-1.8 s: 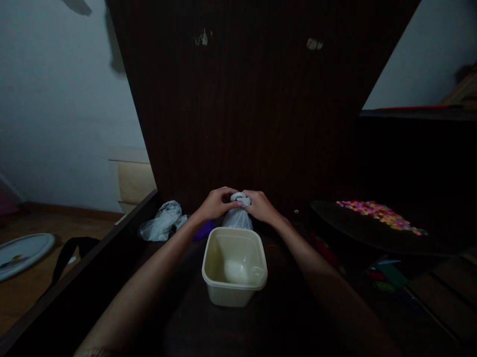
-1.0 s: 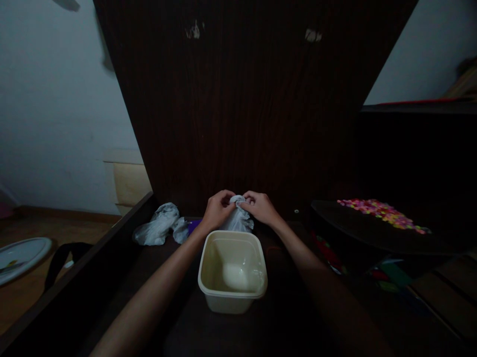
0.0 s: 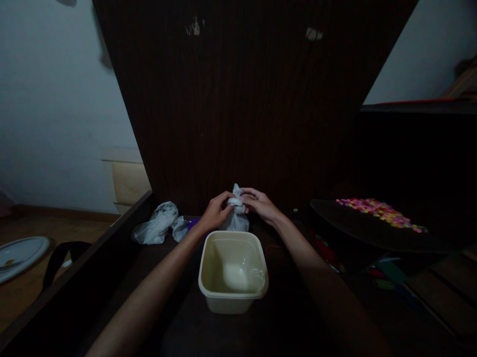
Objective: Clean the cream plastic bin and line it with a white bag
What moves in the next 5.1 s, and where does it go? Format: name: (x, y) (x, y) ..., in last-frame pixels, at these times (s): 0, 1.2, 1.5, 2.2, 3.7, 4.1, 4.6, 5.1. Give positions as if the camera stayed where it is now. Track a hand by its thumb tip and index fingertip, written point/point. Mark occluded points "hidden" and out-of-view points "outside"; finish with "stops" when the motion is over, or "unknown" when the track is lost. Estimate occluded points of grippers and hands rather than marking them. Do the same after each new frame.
left hand: (233, 204)/(235, 203) (242, 213)/(242, 204) (235, 209)/(239, 207) (239, 208)/(230, 208) (242, 208)/(243, 204) (240, 204)/(241, 205) stops
right hand: (238, 199)/(237, 191) (238, 196)/(241, 197) (235, 202)/(241, 207) (239, 191)/(243, 197) (238, 195)/(244, 194) (239, 193)/(247, 192) (240, 191)/(247, 190) (244, 185)/(251, 183)

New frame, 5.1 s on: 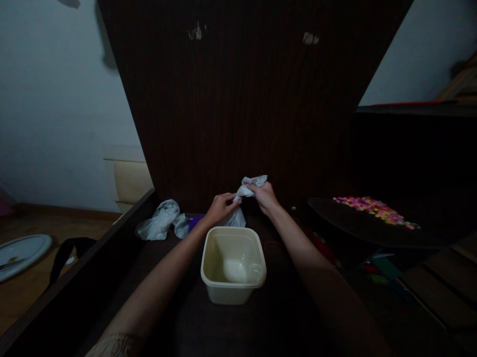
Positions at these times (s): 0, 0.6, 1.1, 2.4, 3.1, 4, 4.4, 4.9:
knotted white plastic bag: (236, 211) (234, 206) (234, 217) (233, 241) stops
white plastic liner bag: (161, 221) (161, 221) (161, 221) (194, 194) (211, 191) (220, 202) (218, 190) (225, 189)
left hand: (241, 202)/(243, 198) (239, 195)/(237, 189) (195, 199)/(201, 196) (185, 172)/(190, 178) (181, 161)/(190, 167) (180, 177)/(171, 159) (202, 162)/(188, 156) (194, 165)/(180, 156)
right hand: (244, 183)/(250, 181) (265, 190)/(269, 190) (245, 215)/(247, 216) (227, 209)/(226, 192) (266, 180)/(265, 185) (288, 179)/(289, 177) (226, 231)/(235, 177) (256, 178)/(252, 180)

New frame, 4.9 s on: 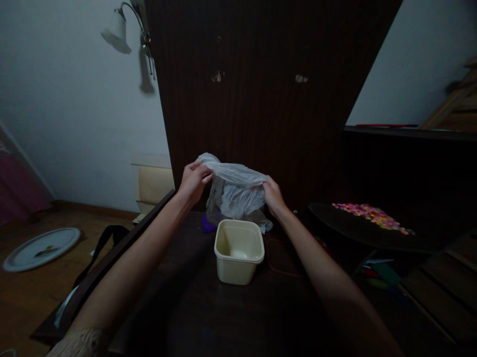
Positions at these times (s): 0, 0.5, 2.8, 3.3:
white plastic liner bag: (235, 188) (244, 199) (228, 258) (230, 259)
left hand: (212, 170)/(202, 163) (208, 177)/(204, 160) (221, 248)/(217, 225) (227, 244)/(229, 229)
right hand: (260, 182)/(257, 183) (255, 180)/(243, 179) unknown

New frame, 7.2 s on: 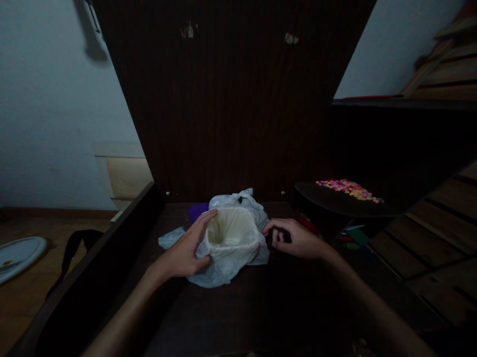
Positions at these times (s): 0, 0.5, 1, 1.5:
left hand: (204, 255)/(217, 214) (198, 247)/(213, 211) (201, 238)/(211, 208) (208, 258)/(207, 211)
right hand: (270, 245)/(264, 238) (255, 225)/(253, 226) (252, 223)/(248, 206) (259, 218)/(252, 216)

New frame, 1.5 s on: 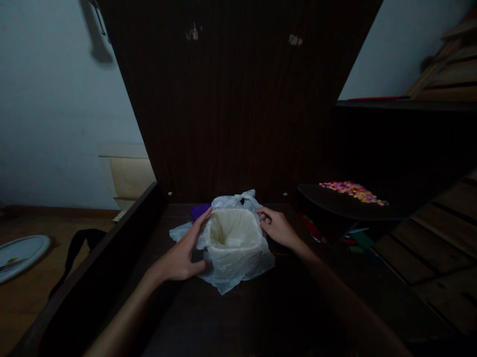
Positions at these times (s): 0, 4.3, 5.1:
left hand: (210, 259)/(209, 212) (222, 238)/(217, 214) (222, 238)/(218, 214)

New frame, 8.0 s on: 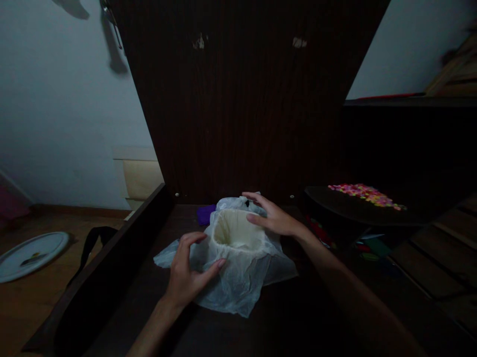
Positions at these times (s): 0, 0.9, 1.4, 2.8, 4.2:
brown bin rim ring: hidden (289, 241) (289, 241) (254, 225) (241, 230)
left hand: (220, 258)/(208, 237) (227, 270)/(225, 215) (220, 272)/(214, 207) (231, 257)/(217, 202) (227, 253)/(223, 210)
right hand: (244, 219)/(240, 195) (254, 269)/(252, 206) (300, 257)/(287, 212) (263, 255)/(263, 207) (259, 252)/(252, 206)

